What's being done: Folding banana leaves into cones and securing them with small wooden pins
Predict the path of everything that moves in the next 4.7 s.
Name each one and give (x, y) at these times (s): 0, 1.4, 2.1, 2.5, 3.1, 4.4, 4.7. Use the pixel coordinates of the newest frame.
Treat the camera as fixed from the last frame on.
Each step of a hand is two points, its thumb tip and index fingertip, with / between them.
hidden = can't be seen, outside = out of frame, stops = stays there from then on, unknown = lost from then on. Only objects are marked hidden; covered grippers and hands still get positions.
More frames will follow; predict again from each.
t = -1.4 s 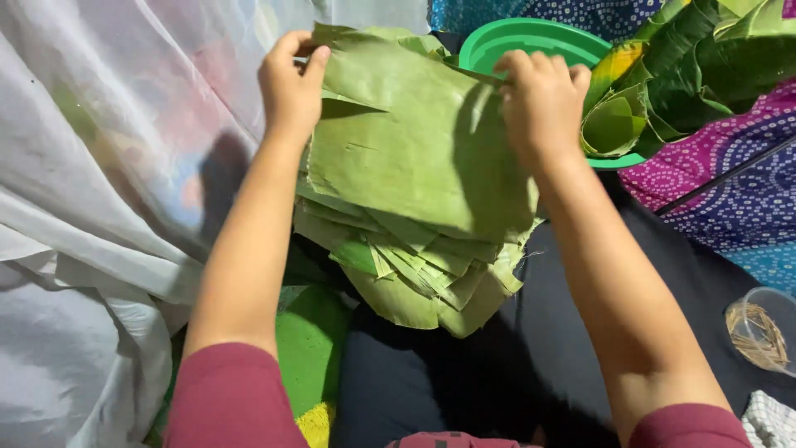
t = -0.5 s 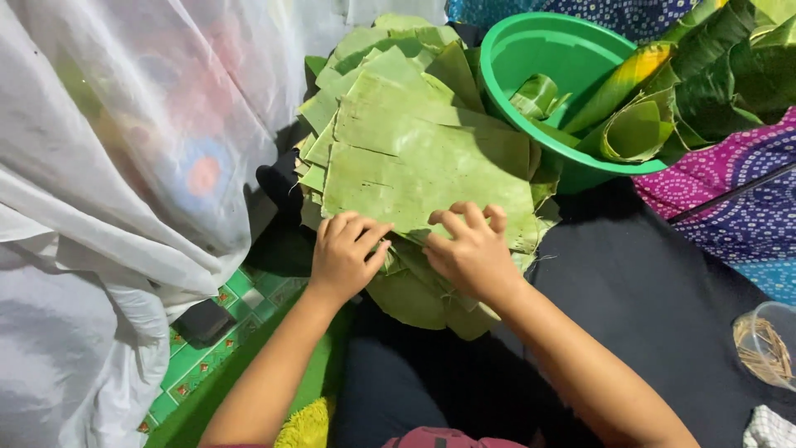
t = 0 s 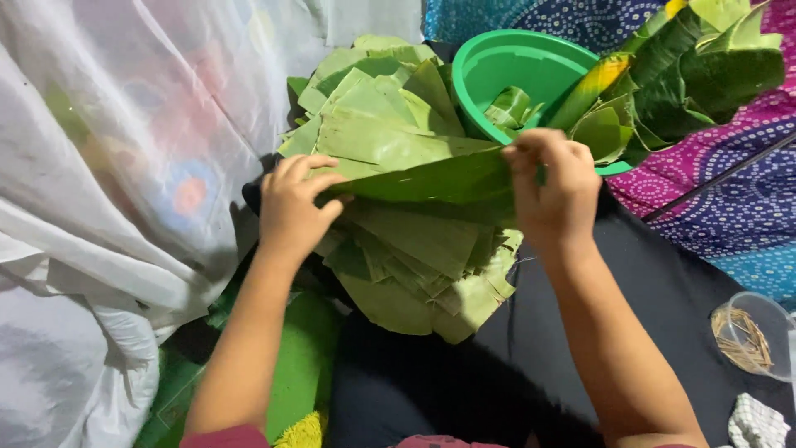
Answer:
banana leaf piece with a pointed corner: hidden (621, 375) (597, 382) (614, 365) (616, 367) (578, 340) (582, 336)
white checked cloth: (759, 423) (648, 350) (695, 345) (607, 355) (656, 386) (738, 419) (791, 441)
broad pale banana leaf sheet with slits: (423, 177) (403, 180) stops
left hand: (335, 204)/(343, 186) (535, 371)/(540, 334) (534, 376)/(536, 337) (531, 361)/(530, 326) (536, 357)/(542, 322) (512, 281)/(508, 253) (516, 337)/(531, 306)
right hand: (512, 145)/(512, 147) (583, 381)/(578, 341) (649, 342)/(647, 319) (543, 365)/(553, 330) (591, 380)/(591, 356) (663, 417)/(709, 393) (726, 446)/(758, 418)

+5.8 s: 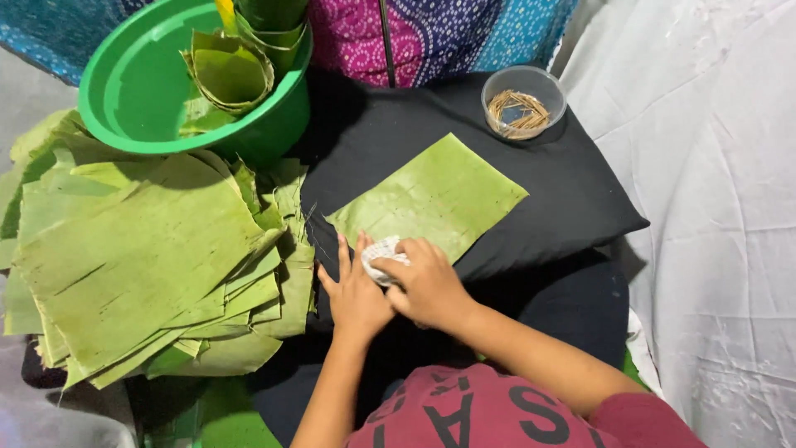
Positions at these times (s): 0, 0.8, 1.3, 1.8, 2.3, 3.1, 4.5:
banana leaf piece with a pointed corner: (429, 205) (433, 205) (423, 214) (434, 204) (418, 212) (418, 213) (421, 269)
white checked cloth: (386, 259) (388, 241) (465, 166) (364, 215) (522, 148) (575, 176) (575, 176)
left hand: (396, 285)/(371, 241) (391, 275)/(361, 241) (397, 272)/(354, 239) (398, 275)/(340, 225) (384, 271)/(383, 248) (462, 324)/(414, 278) (385, 305)/(375, 253)
right hand: (393, 287)/(375, 264) (391, 235)/(391, 225) (459, 165)/(467, 157) (368, 229)/(363, 220) (516, 162)/(512, 152) (492, 223)/(485, 226) (426, 272)/(415, 251)

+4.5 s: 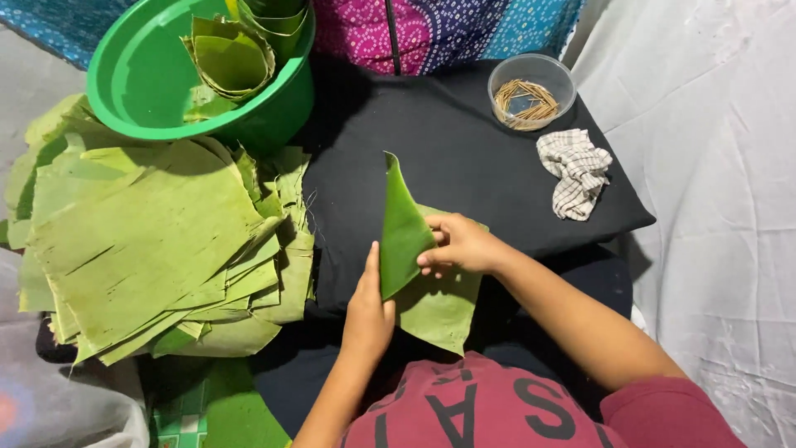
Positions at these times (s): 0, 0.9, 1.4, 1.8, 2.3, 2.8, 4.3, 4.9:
banana leaf piece with a pointed corner: (420, 259) (446, 277) (447, 288) (426, 264) (444, 271) (452, 275) (430, 240) (459, 216)
left hand: (384, 293)/(374, 242) (393, 303)/(396, 280) (413, 296)/(418, 257) (363, 250)/(376, 242) (385, 263)/(400, 252) (449, 324)/(435, 262) (448, 280)/(428, 187) (475, 247)/(487, 229)
right hand: (425, 262)/(415, 240) (455, 266)/(453, 237) (454, 288)/(464, 291) (494, 267)/(458, 232) (484, 276)/(454, 255) (480, 307)/(462, 300) (468, 274)/(463, 269) (501, 245)/(502, 229)

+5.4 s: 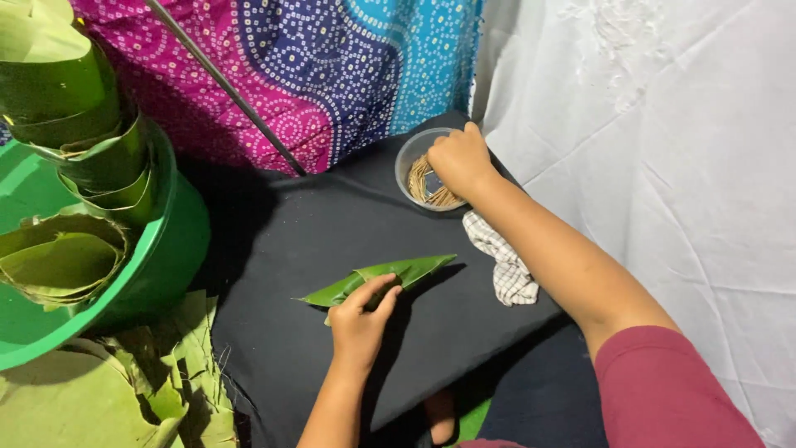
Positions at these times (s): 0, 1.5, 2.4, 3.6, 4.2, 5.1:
banana leaf piece with a pointed corner: (376, 279) (338, 436) (367, 432) (372, 422) outside (60, 271)
small wooden pin: hidden (389, 419) (410, 409) (408, 404) hidden hidden
left hand: (397, 289)/(394, 276) (383, 423)/(382, 422) (403, 434)/(388, 427) (401, 420)/(369, 399) outside/(380, 438) (71, 289)/outside
right hand: (444, 157)/(444, 162) (400, 413)/(396, 416) (417, 410)/(433, 415) (413, 405)/(421, 409) outside (109, 256)/(51, 187)

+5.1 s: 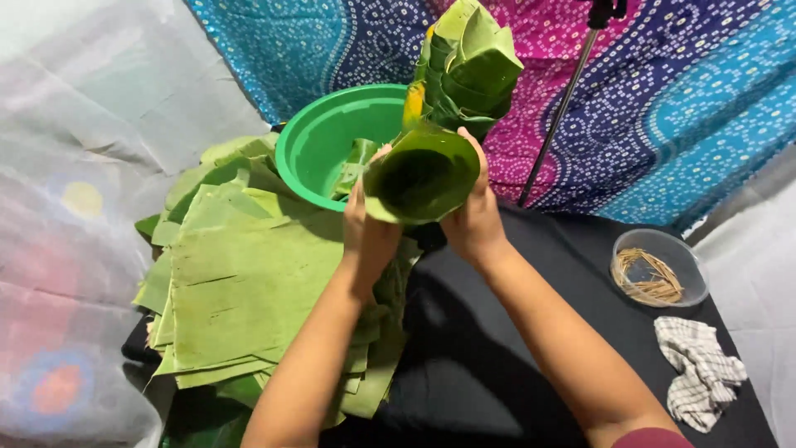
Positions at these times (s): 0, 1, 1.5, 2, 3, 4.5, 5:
banana leaf piece with a pointed corner: (420, 177) (389, 167) stops
long banana leaf piece with a yellow edge: hidden hidden hidden hidden (228, 281) (442, 343) (534, 358)
white checked cloth: (699, 370) (699, 370) (699, 370) (699, 370) (699, 370) (699, 370) (668, 336)
broad pale banana leaf sheet with slits: (259, 292) (265, 286) (257, 254) (233, 262) (236, 233) (258, 264) (258, 264)
left hand: (407, 190)/(392, 150) (279, 364)/(286, 334) (253, 382)/(248, 354) (220, 358)/(224, 355) (203, 299)/(97, 280) (341, 345)/(314, 273) (455, 352)/(445, 311)
right hand: (441, 183)/(472, 131) (334, 362)/(307, 337) (291, 382)/(279, 304) (284, 327)/(280, 324) (281, 249)/(273, 249) (554, 313)/(559, 295) (670, 368)/(673, 338)

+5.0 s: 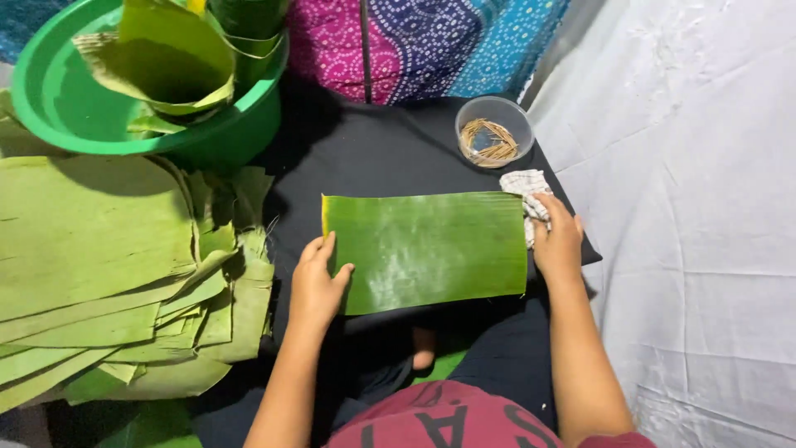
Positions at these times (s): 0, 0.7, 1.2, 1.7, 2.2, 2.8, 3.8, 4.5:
long banana leaf piece with a yellow edge: (425, 251) (437, 253) (430, 260) (437, 261) (421, 261) (432, 260) (408, 275) (411, 276)
white checked cloth: (530, 197) (363, 262) (526, 213) (387, 267) (513, 236) (460, 204) (553, 233) (541, 227)
left hand: (352, 270)/(333, 235) (338, 296)/(328, 252) (351, 283)/(339, 248) (346, 285)/(342, 252) (344, 282)/(343, 251) (347, 280)/(343, 246) (325, 329)/(337, 306) (325, 268)/(295, 220)
right hand: (535, 224)/(533, 197) (345, 301)/(339, 270) (508, 237)/(507, 208) (381, 301)/(358, 268) (496, 258)/(490, 222) (451, 233)/(441, 201) (519, 308)/(508, 279) (523, 244)/(518, 219)

